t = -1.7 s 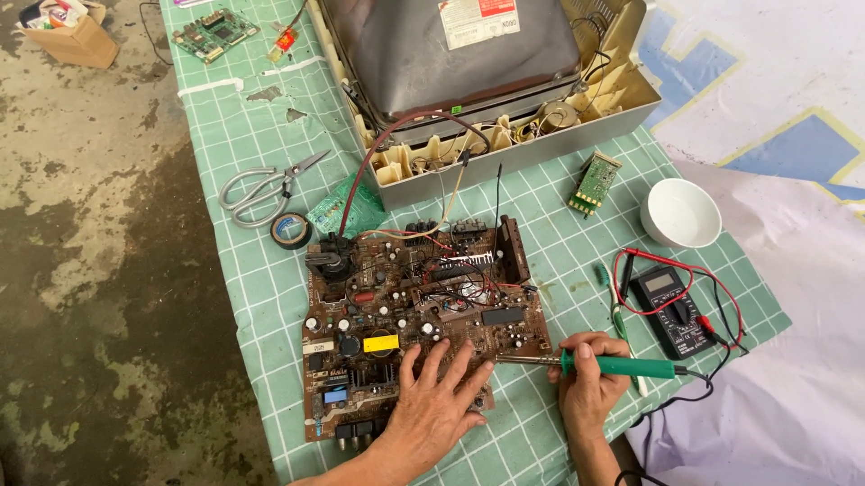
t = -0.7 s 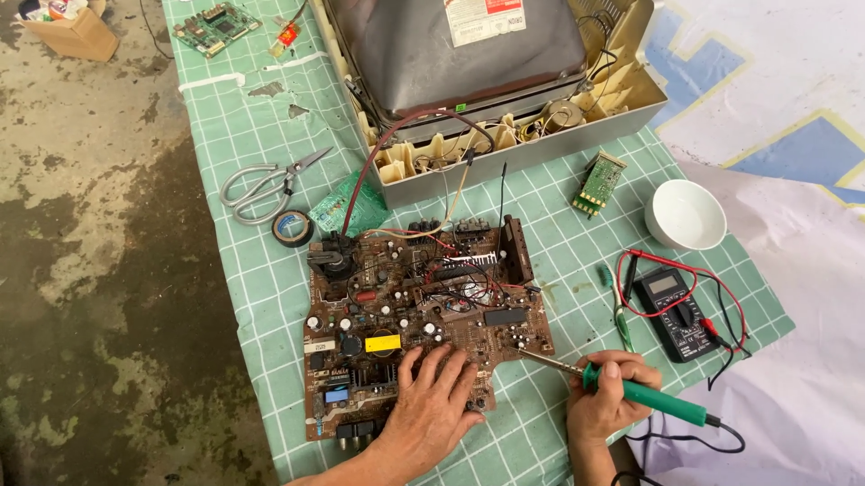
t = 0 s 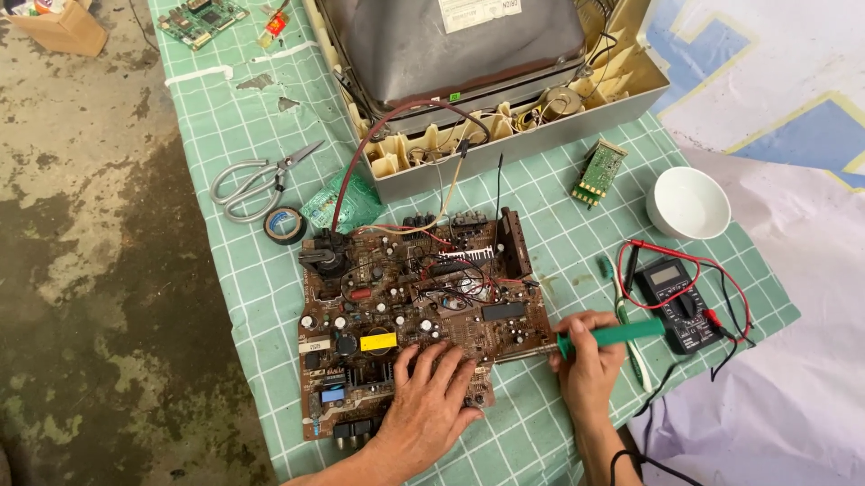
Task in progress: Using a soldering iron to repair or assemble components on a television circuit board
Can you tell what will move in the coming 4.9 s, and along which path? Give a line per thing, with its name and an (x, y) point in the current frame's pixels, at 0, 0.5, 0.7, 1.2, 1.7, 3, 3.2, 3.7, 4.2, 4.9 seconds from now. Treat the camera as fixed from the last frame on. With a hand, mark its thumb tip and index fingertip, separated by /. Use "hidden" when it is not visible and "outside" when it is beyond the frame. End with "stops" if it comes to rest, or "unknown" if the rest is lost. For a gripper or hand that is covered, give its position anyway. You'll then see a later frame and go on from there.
green-handled soldering iron: (592, 339) (575, 310) (576, 316) (580, 318) (583, 320) (593, 420) (603, 416) (601, 410) (591, 400) (577, 328)
right hand: (574, 320)/(581, 329) (551, 296)/(558, 304) (556, 302)/(563, 310) (561, 302)/(568, 315) (563, 305)/(570, 318) (580, 404)/(589, 408) (592, 398)/(601, 405) (591, 393)/(602, 398) (582, 384)/(589, 391) (556, 311)/(564, 321)

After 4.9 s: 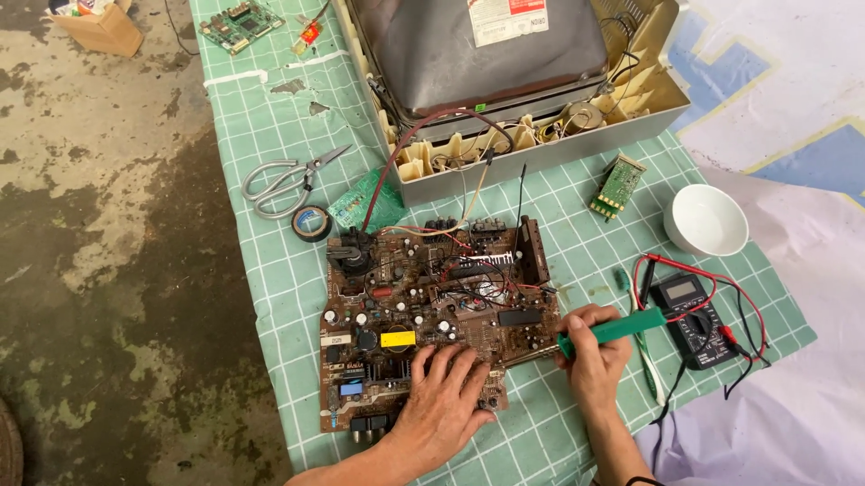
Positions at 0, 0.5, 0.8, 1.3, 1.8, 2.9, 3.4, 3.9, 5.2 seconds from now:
green-handled soldering iron: (593, 335) (602, 336) (605, 338) (612, 370) (615, 414) (611, 420) (614, 422) (618, 419) (601, 407)
left hand: (495, 421)/(482, 365) (494, 422)/(483, 365) (495, 423)/(482, 367) (494, 422)/(483, 365) (494, 421)/(483, 366) (493, 421)/(483, 366) (493, 422)/(483, 368) (492, 421)/(481, 367) (485, 422)/(485, 384)
right hand: (573, 318)/(580, 328) (584, 319)/(593, 326) (588, 321)/(596, 327) (602, 345)/(603, 360) (611, 393)/(617, 401) (604, 397)/(610, 409) (608, 400)/(612, 410) (610, 396)/(617, 408) (592, 389)/(595, 397)

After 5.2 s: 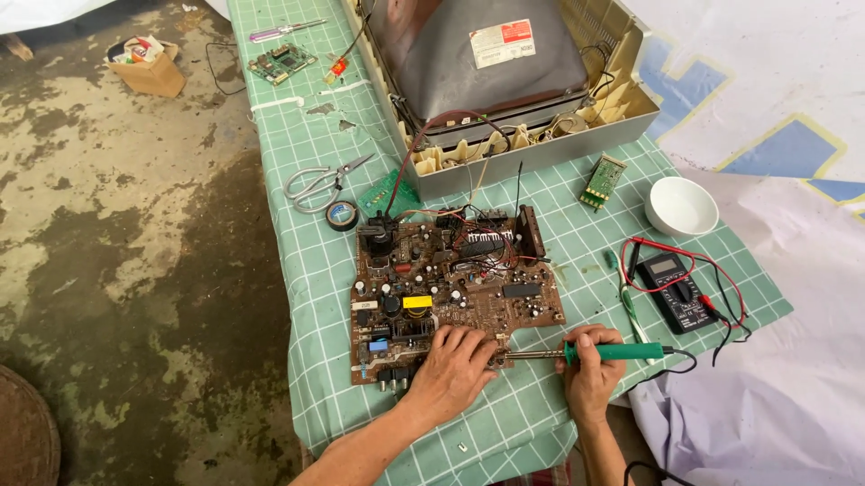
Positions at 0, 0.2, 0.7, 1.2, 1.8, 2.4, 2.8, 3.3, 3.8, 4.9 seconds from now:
green-handled soldering iron: (592, 351) (595, 355) (596, 353) (602, 353) (567, 323) (569, 321) (560, 319) (573, 324) (588, 326) (600, 331)
left hand: (494, 377)/(493, 343) (494, 377)/(493, 343) (492, 375)/(493, 343) (482, 378)/(489, 347) (468, 408)/(468, 366) stops
right hand: (584, 336)/(588, 344) (587, 339)/(591, 346) (588, 335)/(592, 342) (592, 337)/(598, 345) (552, 310)/(559, 318) (555, 309)/(561, 315) (545, 310)/(552, 317) (560, 311)/(566, 319) (578, 311)/(586, 320) (591, 314)/(595, 324)

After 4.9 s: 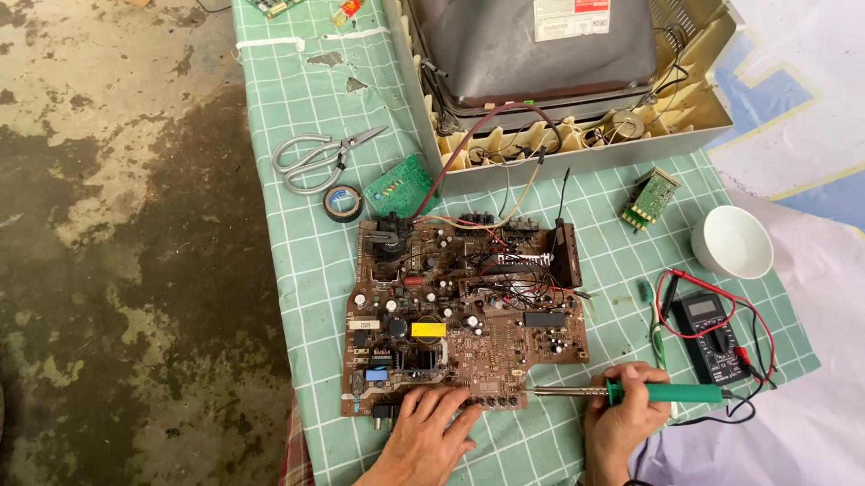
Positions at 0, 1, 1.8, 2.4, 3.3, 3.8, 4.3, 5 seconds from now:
green-handled soldering iron: (638, 392) (644, 399) (643, 403) (634, 395) (562, 446) (556, 440) (560, 448) (574, 464)
left hand: (472, 446)/(478, 407) (472, 447)/(477, 406) (472, 446)/(477, 406) (471, 447)/(477, 407) (413, 423)/(403, 391) (421, 422)/(409, 395) stops
right hand: (630, 369)/(634, 382) (636, 374)/(638, 390) (636, 380)/(639, 395) (626, 370)/(626, 386) (546, 437)/(550, 427) (541, 429)/(545, 421) (546, 434)/(550, 436) (565, 454)/(567, 458)

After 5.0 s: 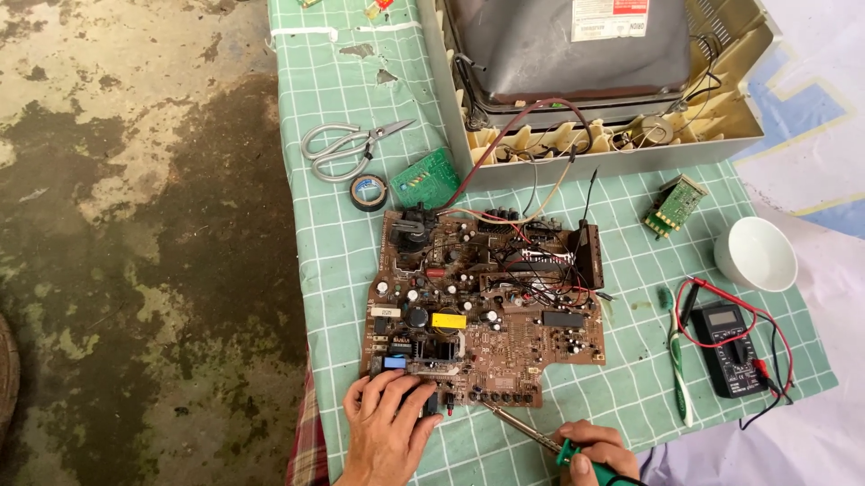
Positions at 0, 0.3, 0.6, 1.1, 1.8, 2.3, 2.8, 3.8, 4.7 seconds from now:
green-handled soldering iron: (589, 467) (588, 464) (588, 462) (595, 458) (631, 453) (644, 451) (648, 448) (647, 450) (604, 468)
right hand: (581, 456)/(582, 461) (580, 452)/(578, 459) (580, 450)/(581, 455) (583, 443)/(587, 447) (623, 434)/(623, 445) (631, 427)/(634, 439) (639, 424)/(643, 432) (640, 425)/(643, 433) (608, 452)/(595, 474)

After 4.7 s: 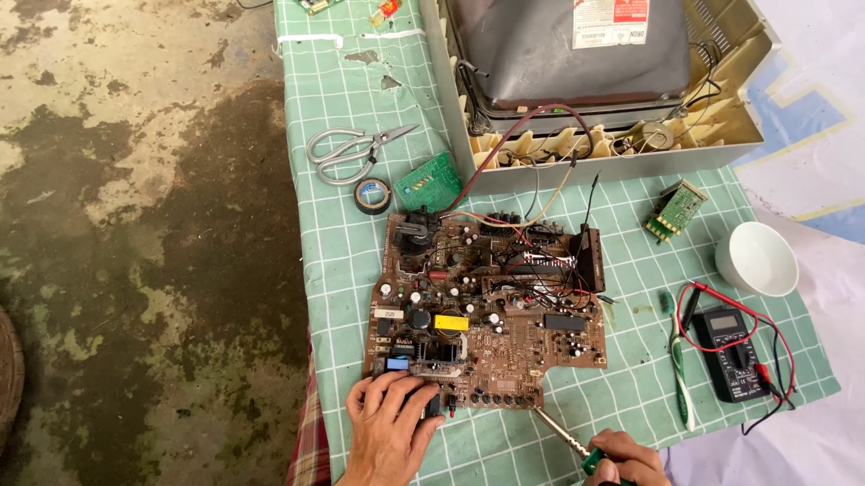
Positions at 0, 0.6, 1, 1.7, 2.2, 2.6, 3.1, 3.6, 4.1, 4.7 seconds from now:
green-handled soldering iron: (604, 471) (593, 468) (592, 471) (592, 470) (652, 418) (625, 347) (617, 349) stops
right hand: (608, 455)/(595, 477) (600, 457)/(598, 476) (600, 458)/(597, 484) (598, 455)/(587, 476) (644, 398)/(647, 405) (610, 328)/(615, 336) (603, 331)/(607, 340) stops

